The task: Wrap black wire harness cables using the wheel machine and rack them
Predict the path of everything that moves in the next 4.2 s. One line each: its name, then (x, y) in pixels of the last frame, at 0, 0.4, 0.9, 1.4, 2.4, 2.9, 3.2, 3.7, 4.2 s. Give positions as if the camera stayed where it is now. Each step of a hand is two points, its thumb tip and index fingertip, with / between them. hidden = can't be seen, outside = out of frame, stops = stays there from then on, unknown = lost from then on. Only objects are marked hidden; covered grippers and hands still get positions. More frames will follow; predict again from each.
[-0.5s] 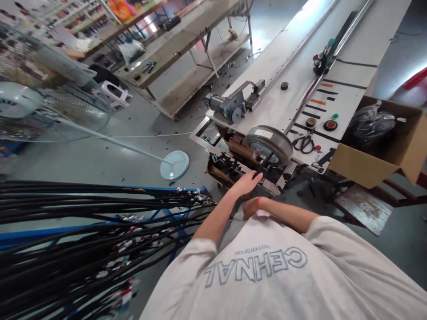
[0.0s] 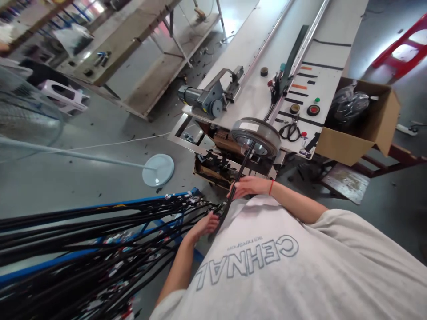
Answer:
black wire harness: (231, 197) (236, 184) (242, 168) (242, 157) (209, 194) outside hidden hidden hidden
long gray clamp lever: (294, 53) (294, 53) (271, 101) (263, 120) (281, 76) stops
right hand: (234, 186)/(231, 192) (225, 207)/(220, 205) (266, 78)/(271, 87) (265, 100)/(269, 105) (249, 133)/(232, 121) (121, 261)/(160, 243) outside (205, 264)/(215, 241) (236, 226)/(229, 221)

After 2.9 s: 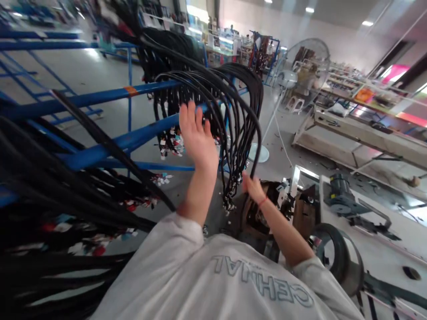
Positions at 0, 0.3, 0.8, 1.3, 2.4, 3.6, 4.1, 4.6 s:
black wire harness: (246, 108) (199, 94) (199, 94) hidden hidden hidden hidden hidden
black wire harness: (113, 148) (113, 148) (188, 143) (251, 201) (360, 280) (285, 224) (280, 230) (286, 234)
left hand: (187, 121)/(193, 106) (227, 207)/(227, 215) (196, 178)/(200, 171) (259, 167)/(260, 179) (333, 274)/(322, 266) (277, 221)/(267, 220) (272, 226)/(266, 228) (275, 230)/(269, 232)
right hand: (243, 159)/(241, 174) (160, 158)/(162, 158) (219, 204)/(230, 211) (256, 236)/(252, 226) (408, 283)/(380, 283) (316, 245)/(315, 248) unknown

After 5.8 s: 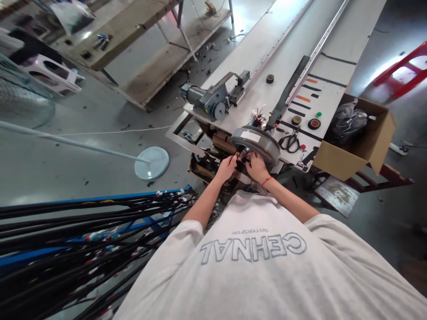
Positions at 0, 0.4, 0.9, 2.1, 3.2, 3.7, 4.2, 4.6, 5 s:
black wire harness: (240, 161) (241, 161) (240, 161) (252, 154) (256, 148) (260, 155) (245, 161) (237, 181) (227, 195)
long gray clamp lever: (290, 87) (290, 87) (290, 87) (290, 87) hidden (266, 116) (268, 105) stops
left hand: (236, 156)/(239, 161) (237, 159)/(240, 163) (235, 159)/(238, 163) (250, 162)/(253, 151) (257, 148)/(253, 150) (259, 154)/(260, 157) (249, 163)/(238, 160) (234, 187)/(231, 189) (224, 201)/(223, 203)
right hand: (247, 162)/(246, 158) (248, 161)/(248, 163) (241, 159)/(247, 162) (281, 146)/(276, 144) unknown

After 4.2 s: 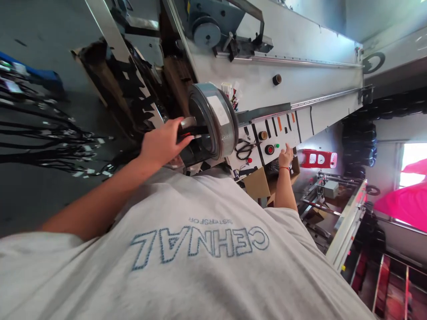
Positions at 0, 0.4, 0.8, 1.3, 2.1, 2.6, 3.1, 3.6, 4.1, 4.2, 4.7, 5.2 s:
black wire harness: (188, 132) (157, 143) (123, 150) (149, 145) (184, 138) (179, 137) (154, 147) (169, 144) (170, 141) (171, 145) (177, 142) (155, 149)
left hand: (190, 137)/(181, 123) (146, 148)/(140, 145) (107, 156)/(104, 156) unknown
right hand: (279, 149)/(278, 143) (276, 147)/(273, 147) (271, 149)/(273, 147) (256, 159)/(263, 163) (258, 160)/(262, 167) stops

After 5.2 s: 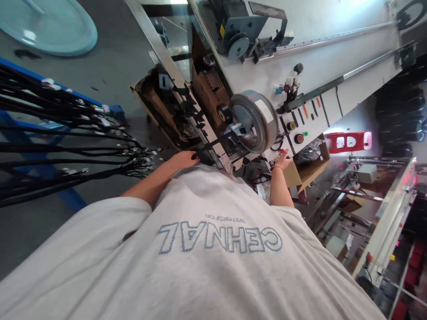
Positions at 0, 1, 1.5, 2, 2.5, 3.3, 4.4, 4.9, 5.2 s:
black wire harness: (202, 152) (201, 152) (213, 145) (217, 143) (198, 153) (206, 148) (230, 136) (231, 134) (229, 138)
left hand: (202, 160)/(198, 161) (201, 158)/(197, 164) (216, 149)/(211, 154) (221, 146)/(217, 149) (196, 158)/(193, 160) (200, 155)/(199, 160) (226, 133)/(227, 141) (232, 127)/(232, 142) (244, 135)/(235, 141)
right hand: (288, 150)/(291, 156) (286, 150)/(291, 156) (286, 149)/(292, 156) (286, 150)/(292, 157) (286, 150)/(292, 156) (285, 150)/(291, 157) (276, 90)/(270, 92) (273, 123)/(263, 130) unknown

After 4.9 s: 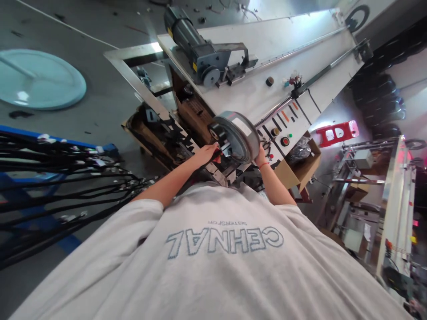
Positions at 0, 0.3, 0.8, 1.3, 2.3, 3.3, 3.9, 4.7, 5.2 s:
black-handled scissors: (266, 145) (264, 145) (261, 146) (237, 171) (262, 159) (260, 152) stops
black wire harness: (219, 149) (218, 154) (220, 135) (215, 131) (224, 148) (223, 155) (209, 169) (214, 144) (216, 149)
left hand: (218, 144)/(221, 157) (230, 148)/(224, 155) (225, 138)/(214, 135) (222, 134)/(210, 126) (225, 150)/(226, 142) (229, 154)/(227, 158) (209, 171)/(203, 184) (213, 146)/(212, 154) (216, 156)/(213, 155)

